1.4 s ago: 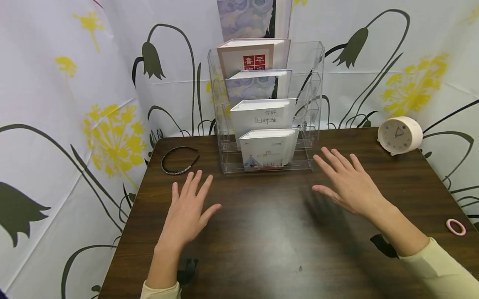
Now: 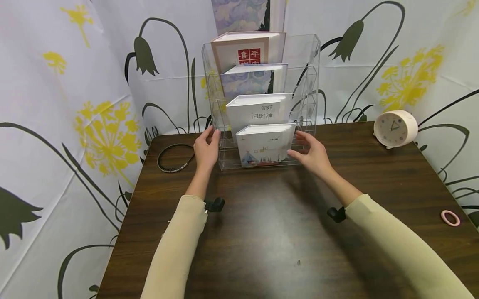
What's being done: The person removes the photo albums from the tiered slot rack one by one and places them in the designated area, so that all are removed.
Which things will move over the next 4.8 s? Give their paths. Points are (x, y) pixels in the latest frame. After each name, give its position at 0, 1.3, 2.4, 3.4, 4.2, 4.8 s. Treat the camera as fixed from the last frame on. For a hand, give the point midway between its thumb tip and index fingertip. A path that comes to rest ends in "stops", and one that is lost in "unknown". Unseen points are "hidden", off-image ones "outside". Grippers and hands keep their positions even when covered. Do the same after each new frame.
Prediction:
white photo album with colorful tent illustration: (265, 145) (265, 148) (297, 141) (357, 148) (347, 155) (346, 156)
right hand: (282, 143) (270, 148) (302, 137) (359, 145) (350, 155) (355, 155)

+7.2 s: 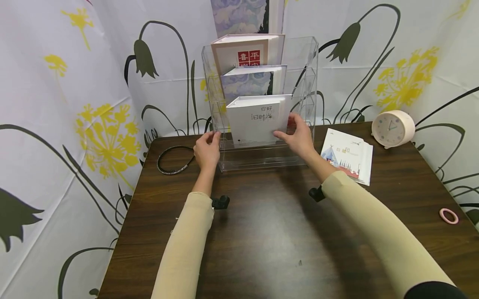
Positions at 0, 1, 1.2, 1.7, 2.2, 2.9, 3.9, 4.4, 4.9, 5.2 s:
white photo album with black Chinese lettering: (258, 120) (259, 120) (259, 121) (255, 120) (255, 118) (281, 113) (358, 169) (372, 197) stops
right hand: (270, 127) (266, 128) (266, 128) (265, 125) (268, 122) (290, 124) (345, 188) (356, 209) (360, 212) (359, 212)

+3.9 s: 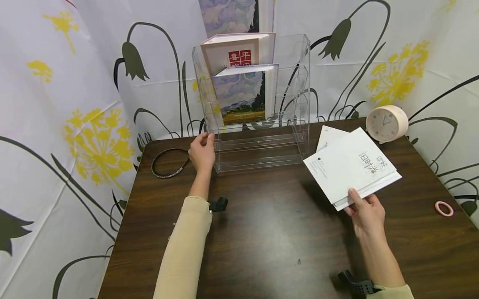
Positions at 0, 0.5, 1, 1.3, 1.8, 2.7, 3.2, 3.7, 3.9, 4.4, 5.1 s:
white photo album with black Chinese lettering: (352, 168) (367, 196) (369, 195) (369, 195) (372, 197) (362, 199) stops
right hand: (341, 185) (352, 207) (356, 209) (355, 210) (369, 212) (350, 187) (301, 146) (272, 106) (267, 100) (259, 100) (257, 101)

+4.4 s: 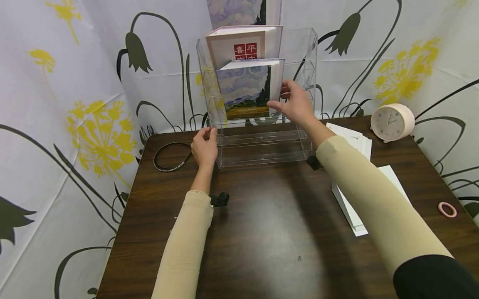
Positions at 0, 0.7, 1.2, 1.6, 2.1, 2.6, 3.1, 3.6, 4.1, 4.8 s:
photo album with wheat field painting cover: (250, 89) (250, 90) (249, 89) (241, 87) (247, 79) (275, 89) (295, 143) (305, 190) (303, 195) (300, 197)
right hand: (264, 96) (262, 97) (260, 96) (256, 91) (265, 85) (285, 99) (303, 148) (310, 186) (308, 191) (308, 191)

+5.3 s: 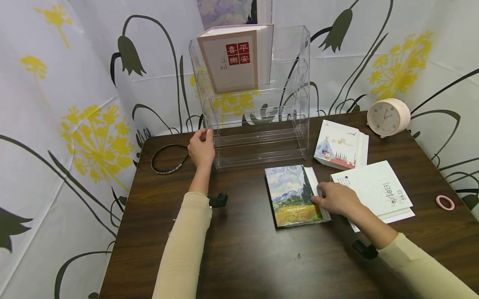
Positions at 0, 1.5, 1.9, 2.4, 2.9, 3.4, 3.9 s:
left hand: (201, 129) (201, 130) (201, 129) (201, 130) (202, 128) (194, 81) unknown
right hand: (304, 193) (298, 130) (293, 119) (290, 123) stops

